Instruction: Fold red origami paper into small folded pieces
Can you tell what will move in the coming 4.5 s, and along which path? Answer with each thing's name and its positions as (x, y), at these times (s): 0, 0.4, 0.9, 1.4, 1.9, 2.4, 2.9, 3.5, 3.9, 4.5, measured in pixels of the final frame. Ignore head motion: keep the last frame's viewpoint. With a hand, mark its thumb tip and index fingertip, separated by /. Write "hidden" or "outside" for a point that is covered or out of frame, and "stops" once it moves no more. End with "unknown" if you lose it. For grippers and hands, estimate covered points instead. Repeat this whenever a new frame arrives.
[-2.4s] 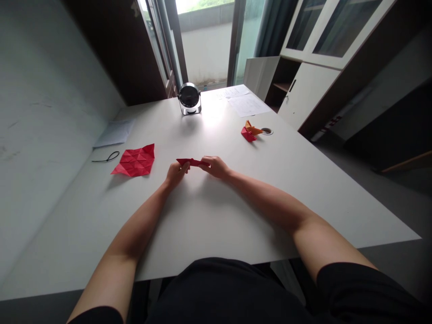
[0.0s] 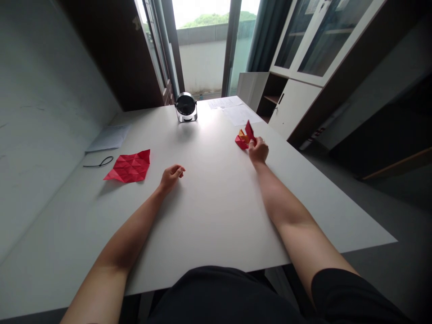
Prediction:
red origami paper: (250, 134) (242, 142) (239, 145) stops
red creased origami sheet: (130, 167) (130, 167) (152, 158) (192, 167) (192, 172) (193, 168) (191, 170) (193, 169) stops
left hand: (182, 169)/(184, 172) (163, 162)/(165, 162) (168, 169)/(165, 163) (185, 174)/(184, 164) (181, 174)/(182, 169) (174, 164)/(174, 163) (183, 174)/(184, 170) (188, 176)/(189, 166) stops
right hand: (253, 142)/(252, 142) (246, 146)/(249, 144) (224, 147)/(224, 148) (198, 174)/(196, 162) (203, 168)/(201, 168) (208, 158)/(206, 156) (197, 175)/(191, 169) (200, 171)/(200, 161) (200, 171)/(199, 162) (203, 166)/(202, 158)

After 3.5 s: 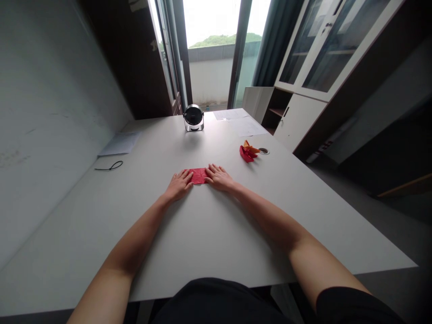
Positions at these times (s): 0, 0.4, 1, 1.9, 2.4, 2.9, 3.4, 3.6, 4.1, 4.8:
red creased origami sheet: (198, 176) (199, 177) (201, 176) (197, 179) (197, 180) (198, 180) (201, 187) stops
left hand: (193, 183)/(194, 174) (197, 185)/(198, 175) (194, 184)/(196, 176) (191, 184)/(191, 172) (192, 186)/(194, 173) (188, 179)/(183, 163) (187, 178)/(188, 178) (185, 178)/(188, 176) (185, 176)/(188, 176) (189, 183)/(194, 180)
right hand: (205, 179)/(205, 169) (205, 179)/(204, 171) (208, 174)/(208, 167) (204, 183)/(201, 172) (202, 186)/(199, 172) (204, 178)/(199, 169) (204, 180)/(201, 178) stops

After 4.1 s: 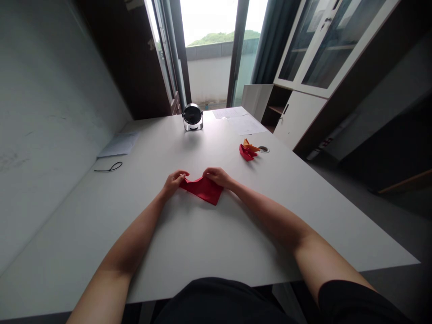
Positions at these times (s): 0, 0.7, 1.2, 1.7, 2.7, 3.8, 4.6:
left hand: (185, 176)/(189, 176) (189, 183)/(194, 180) (192, 183)/(194, 179) (191, 182)/(193, 179) (194, 180)/(198, 176) (188, 179)/(192, 179) (190, 187)/(198, 181)

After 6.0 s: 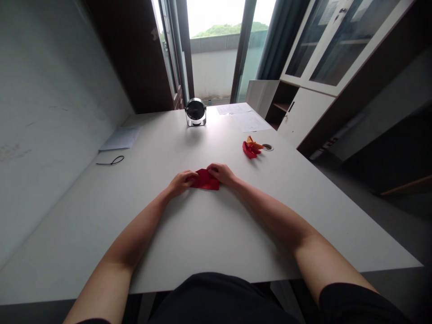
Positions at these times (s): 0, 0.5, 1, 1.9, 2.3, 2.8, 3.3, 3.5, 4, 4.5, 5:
red creased origami sheet: (206, 180) (205, 180) (202, 178) (202, 170) (200, 169) (198, 168) (200, 170) (200, 170) (196, 172) (198, 176) (197, 178)
left hand: (193, 181)/(199, 177) (193, 181)/(199, 176) (191, 175)/(194, 172) (189, 169)/(189, 166) (190, 170)/(190, 163) (190, 169)/(190, 165) (192, 171)/(193, 171) (193, 171)/(194, 171) (192, 172)/(192, 171) (193, 174)/(194, 173) (196, 174)/(197, 174)
right hand: (211, 172)/(208, 172) (210, 172)/(207, 172) (210, 172)/(212, 173) (208, 169)/(206, 164) (210, 166)/(212, 164) (207, 168)/(208, 164) (212, 164)/(212, 153) (210, 166)/(208, 156) (208, 168)/(203, 162) (204, 173)/(202, 160) (204, 177)/(200, 160)

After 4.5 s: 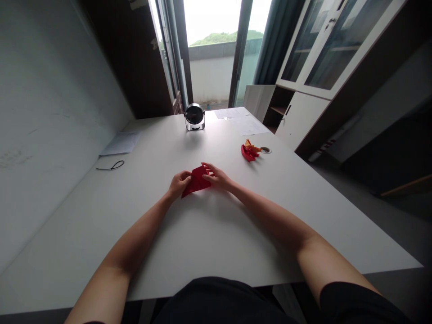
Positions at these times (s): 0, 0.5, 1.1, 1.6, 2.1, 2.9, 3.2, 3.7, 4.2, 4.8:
right hand: (204, 177)/(201, 164) (203, 181)/(200, 164) (203, 180)/(199, 166) (202, 180)/(201, 183) (202, 181)/(203, 186) (204, 181)/(205, 183) stops

